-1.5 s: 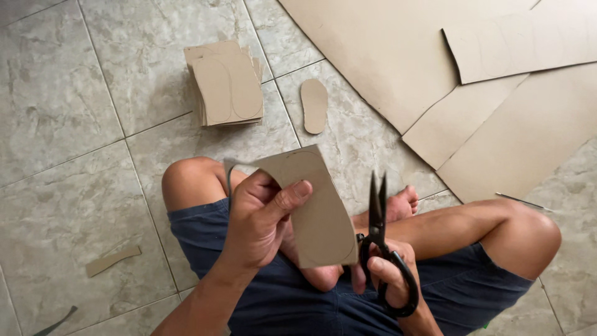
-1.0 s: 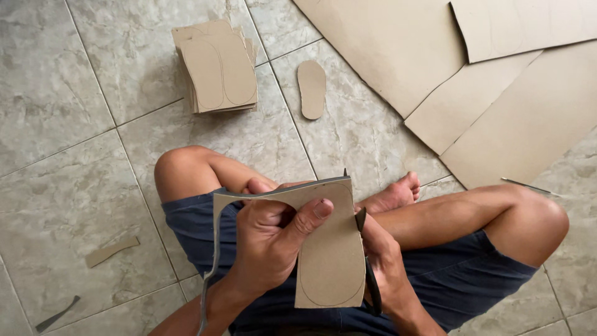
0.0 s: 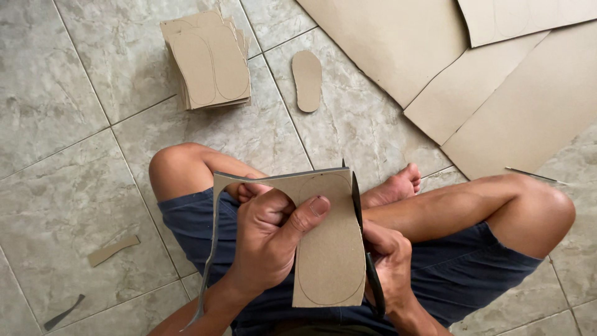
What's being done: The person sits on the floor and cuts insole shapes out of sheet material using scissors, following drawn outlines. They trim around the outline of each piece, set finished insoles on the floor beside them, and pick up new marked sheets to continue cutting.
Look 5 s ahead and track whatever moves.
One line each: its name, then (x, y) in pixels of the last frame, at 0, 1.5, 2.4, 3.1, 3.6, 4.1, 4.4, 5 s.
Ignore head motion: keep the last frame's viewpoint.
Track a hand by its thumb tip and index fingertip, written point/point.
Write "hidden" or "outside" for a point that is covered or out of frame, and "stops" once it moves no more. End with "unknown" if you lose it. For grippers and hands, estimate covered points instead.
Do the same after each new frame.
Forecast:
black scissors: (364, 238) (352, 248) (356, 241) (358, 248) (352, 250) (343, 253) (356, 255) (358, 267)
tan insole piece with dark backing: (328, 239) (286, 259) (272, 225) (275, 215) (268, 196) (271, 184) (297, 186) (306, 214)
left hand: (322, 205)/(311, 227) (312, 230)/(294, 240) (316, 206)/(321, 219) (315, 218)/(314, 228) (307, 217)/(307, 222) (298, 211)/(293, 215) (298, 197)/(299, 219) (309, 225)/(308, 243)
right hand: (338, 251)/(337, 231) (337, 273)/(331, 246) (352, 270)/(335, 226) (362, 287)/(338, 241) (353, 286)/(329, 242) (351, 298)/(333, 263) (350, 287)/(333, 236) (333, 282)/(333, 250)

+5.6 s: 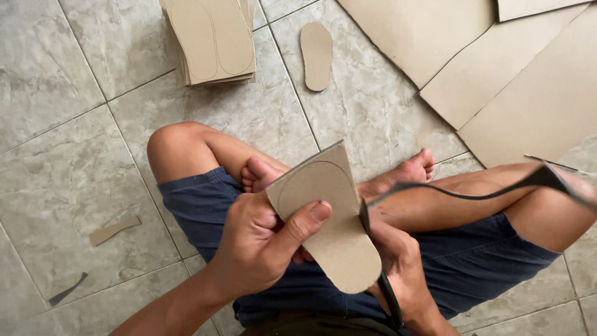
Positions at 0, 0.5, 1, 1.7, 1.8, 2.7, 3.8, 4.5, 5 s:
black scissors: (382, 271) (380, 267) (367, 251) (367, 249) (368, 250) (370, 236) (366, 250) (354, 251) (374, 242)
tan insole piece with dark backing: (326, 224) (337, 241) (328, 256) (314, 263) (312, 265) (288, 221) (280, 218) (272, 210) (266, 191)
left hand: (318, 213)/(326, 208) (327, 222)/(341, 224) (326, 229)/(336, 238) (319, 238)/(328, 249) (320, 240)/(327, 250) (325, 206)/(336, 205) (319, 226)/(326, 228) (300, 232)/(306, 230) (306, 205)/(318, 193)
right hand: (343, 267)/(346, 233) (349, 259)/(345, 238) (344, 260)/(343, 239) (342, 267)/(348, 253) (342, 266)/(350, 254) (367, 275)/(346, 236) (366, 290)/(348, 252) (359, 306)/(354, 273) (356, 276)/(356, 261)

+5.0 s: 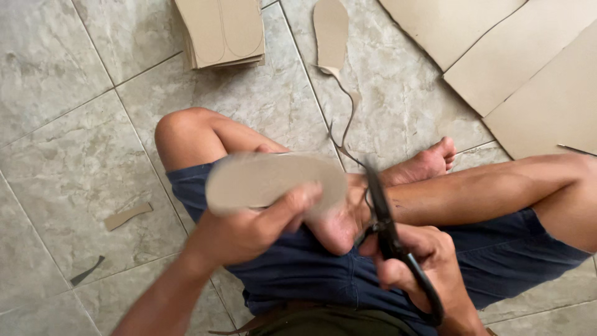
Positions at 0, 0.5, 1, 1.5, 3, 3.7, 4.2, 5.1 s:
black scissors: (388, 238) (400, 203) (383, 225) (418, 188) (439, 149) (388, 155) (408, 155) (387, 148)
tan insole piece with dark backing: (275, 183) (332, 182) (338, 176) (341, 175) (330, 34) stops
stack of marked tan sheets: (222, 30) (222, 30) (222, 30) (222, 30) (222, 30) (222, 30) (210, 12) (248, 17)
long thin offcut strip: (345, 145) (345, 145) (345, 145) (345, 145) (316, 131) (150, 207) stops
left hand: (317, 201)/(330, 188) (321, 184)/(333, 165) (324, 179)/(334, 159) (333, 185)/(343, 169) (304, 131)/(296, 128) (149, 196)/(113, 193) outside (259, 61)/outside
right hand: (368, 274)/(368, 256) (371, 224)/(366, 214) (354, 226)/(357, 213) (404, 195)/(386, 199) (414, 163)/(417, 146) (373, 173)/(375, 160) (395, 157)/(380, 165) (375, 155)/(370, 167)

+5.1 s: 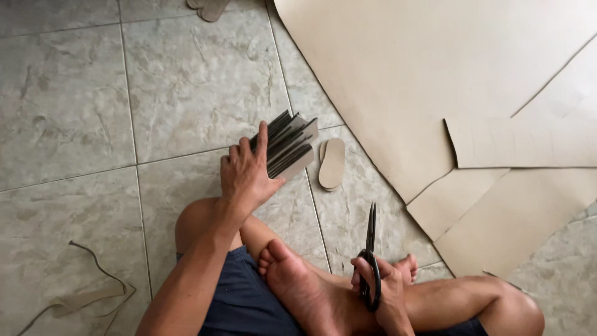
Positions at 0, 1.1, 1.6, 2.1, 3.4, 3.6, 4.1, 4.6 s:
black scissors: (369, 257) (357, 160) (472, 217) (359, 265) (365, 304) (370, 314) (363, 311) (359, 316)
tan insole piece with dark backing: (332, 163) (330, 161) (453, 203) stops
tan cut insole: (323, 154) hidden (443, 193) stops
stack of marked tan sheets: (285, 146) (172, 135) (187, 147) (204, 160) (188, 157) stops
tan sheet with two insole outlines: hidden hidden hidden hidden (340, 214) (344, 221) (341, 219) (342, 227)
left hand: (284, 174)/(256, 113) (216, 154)/(178, 128) unknown
right hand: (360, 261)/(354, 271) (350, 156)/(358, 155) (466, 214)/(466, 219) (349, 268)/(345, 279) outside/(340, 290) outside/(340, 290) outside/(345, 303) outside/(350, 324)

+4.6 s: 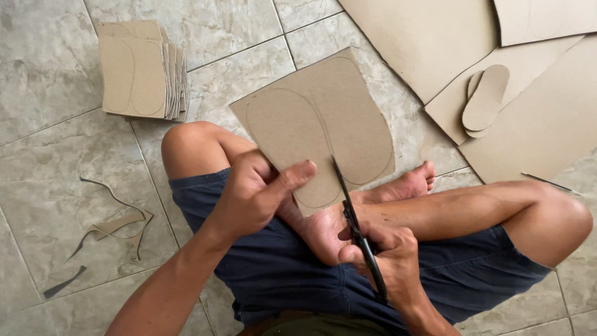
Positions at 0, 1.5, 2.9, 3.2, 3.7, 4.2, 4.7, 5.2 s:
black scissors: (354, 226) (372, 232) (368, 237) (367, 239) (362, 240) (362, 232) (365, 238) (363, 242)
tan sheet with two insole outlines: (315, 129) (333, 178) (325, 222) (317, 232) (303, 245) (291, 208) (285, 211) (281, 211)
left hand: (305, 167)/(311, 176) (317, 178)/(319, 188) (325, 197)/(331, 206) (329, 202)/(329, 212) (327, 217)/(323, 229) (338, 211)/(336, 200) (320, 204)/(328, 210) (319, 207)/(329, 221)
right hand: (337, 250)/(347, 235) (347, 238)/(351, 216) (350, 252)/(353, 238) (349, 253)/(352, 237) (347, 259)/(347, 238) (349, 259)/(350, 240) (351, 264)/(351, 234) (353, 269)/(344, 235)

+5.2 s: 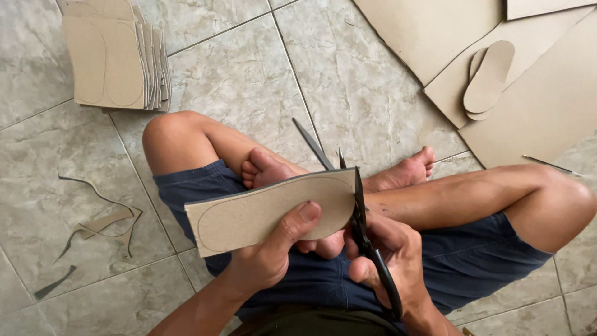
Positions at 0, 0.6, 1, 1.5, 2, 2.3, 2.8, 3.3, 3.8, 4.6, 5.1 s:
black scissors: (362, 238) (359, 238) (361, 239) (358, 247) (356, 253) (358, 254) (360, 252) (374, 265) (363, 216) (361, 246) (363, 246)
tan sheet with two insole outlines: (273, 211) (267, 190) (272, 167) (275, 174) (286, 184) (296, 192) (309, 209) (323, 224) (339, 239) (329, 257) (317, 265)
left hand: (315, 206)/(326, 219) (308, 201)/(315, 194) (286, 181)/(290, 176) (278, 184)/(287, 190) (289, 193)/(298, 193) (295, 199)/(304, 193) (308, 213)/(308, 217) (313, 199)/(317, 197) (322, 203)/(329, 197) (328, 212)/(341, 205) (329, 220)/(341, 218)
right hand: (352, 268)/(341, 229) (354, 271)/(350, 239) (357, 278)/(337, 230) (355, 288)/(341, 248) (352, 293)/(337, 252) (357, 294)/(348, 256) (341, 261)/(342, 245) (345, 258)/(348, 235) (347, 261)/(352, 243) (344, 257)/(346, 244) (344, 264)/(345, 249)

